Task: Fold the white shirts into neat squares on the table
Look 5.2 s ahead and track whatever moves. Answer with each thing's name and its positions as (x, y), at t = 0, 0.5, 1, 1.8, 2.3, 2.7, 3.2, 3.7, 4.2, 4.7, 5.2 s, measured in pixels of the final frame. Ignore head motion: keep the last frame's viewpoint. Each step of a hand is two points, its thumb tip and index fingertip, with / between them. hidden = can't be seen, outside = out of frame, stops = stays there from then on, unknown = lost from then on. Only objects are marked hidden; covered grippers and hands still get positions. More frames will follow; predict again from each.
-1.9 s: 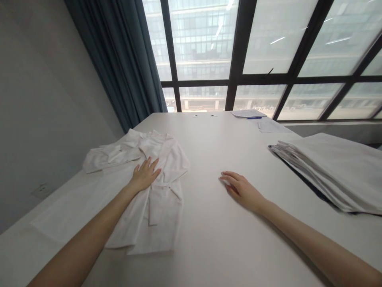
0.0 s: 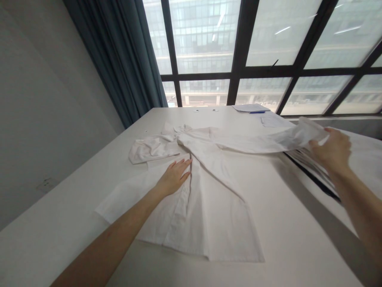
white button-up shirt: (192, 179) (192, 178) (192, 179) (197, 176) (211, 175) (212, 175) (209, 177) (208, 183) (206, 179) (203, 171) (205, 172)
left hand: (188, 172)/(192, 161) (189, 172)/(191, 159) (169, 162)/(169, 154) (143, 148)/(144, 149) (104, 159)/(95, 146) (146, 148)/(149, 143) (156, 158)/(149, 151) (177, 165)/(173, 157) (188, 156)/(182, 149) (183, 154)/(181, 146) (188, 151)/(187, 147)
right hand: (309, 139)/(320, 128) (226, 188)/(215, 178) (230, 186)/(218, 177) (239, 174)/(233, 166) (253, 167)/(254, 167) (240, 172)/(233, 165) (231, 190)/(222, 177) (231, 191)/(220, 182) (223, 153)/(220, 147) (231, 147)/(231, 141) (224, 148)/(220, 142)

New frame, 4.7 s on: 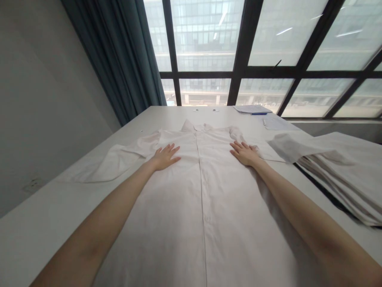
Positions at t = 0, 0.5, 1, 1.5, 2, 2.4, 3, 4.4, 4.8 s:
left hand: (179, 157)/(178, 148) (186, 154)/(184, 150) (189, 158)/(186, 149) (167, 163)/(168, 157) (201, 194)/(201, 175) (175, 208)/(178, 185) (188, 270)/(207, 238) outside/(207, 255) outside/(208, 263)
right hand: (231, 150)/(231, 144) (224, 153)/(220, 146) (214, 162)/(212, 154) (243, 165)/(242, 157) (220, 200)/(213, 183) (260, 205)/(253, 185) (254, 257)/(235, 227) outside outside

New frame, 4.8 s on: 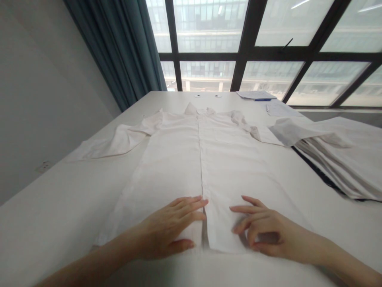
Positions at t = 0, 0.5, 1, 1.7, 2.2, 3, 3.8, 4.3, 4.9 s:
white button-up shirt: (201, 159) (201, 160) (200, 160) (200, 162) (200, 166) (201, 168) (202, 167) (201, 164) (202, 162)
left hand: (193, 247)/(206, 223) (198, 207)/(211, 202) (225, 243)/(237, 210) (178, 165)/(180, 153) (174, 177)/(177, 162) (173, 186)/(176, 168) (195, 147)/(193, 138) (197, 135)/(195, 128) (176, 125)/(171, 120)
right hand: (253, 252)/(254, 254) (250, 193)/(238, 188) (232, 169)/(225, 158) (225, 170)/(219, 158) (230, 184)/(222, 169) (246, 158)/(243, 149) (211, 147)/(208, 140) (210, 131)/(208, 127) (224, 125)/(224, 122)

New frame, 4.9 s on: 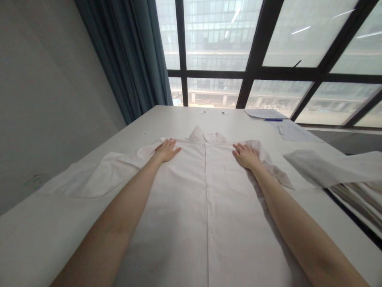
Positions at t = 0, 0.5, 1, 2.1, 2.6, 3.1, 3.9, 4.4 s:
left hand: (179, 148)/(175, 141) (202, 151)/(199, 143) (201, 151)/(198, 142) (191, 141)/(195, 146) (202, 151)/(204, 145) (198, 146)/(193, 140) (194, 145)/(195, 140) (204, 151)/(200, 143)
right hand: (234, 151)/(233, 145) (234, 150)/(234, 145) (219, 138)/(223, 134) (225, 143)/(220, 140) (213, 148)/(208, 141) (226, 144)/(225, 139) (224, 145)/(221, 140) (212, 149)/(212, 142)

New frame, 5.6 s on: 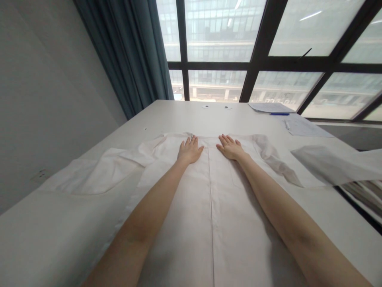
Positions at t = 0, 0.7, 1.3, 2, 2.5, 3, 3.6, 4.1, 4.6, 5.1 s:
white button-up shirt: (211, 190) (210, 192) (210, 194) (211, 204) (211, 208) (215, 237) (213, 227) (213, 229) (212, 228) (213, 236)
right hand: (218, 145)/(219, 137) (246, 144)/(246, 139) (252, 143)/(251, 143) unknown

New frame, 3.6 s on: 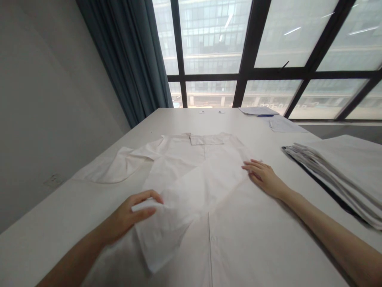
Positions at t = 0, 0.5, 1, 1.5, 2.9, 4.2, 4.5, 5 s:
left hand: (157, 208)/(162, 202) (159, 219)/(165, 217) (174, 253)/(178, 239) (178, 238)/(172, 247) (166, 247)/(167, 248) (178, 269)/(197, 234) stops
right hand: (251, 173)/(242, 168) (255, 168)/(251, 166) (251, 171)/(245, 167) (254, 168)/(248, 166) (198, 279)/(182, 262) (207, 193)/(199, 181) (225, 164)/(222, 156) (236, 149)/(236, 143)

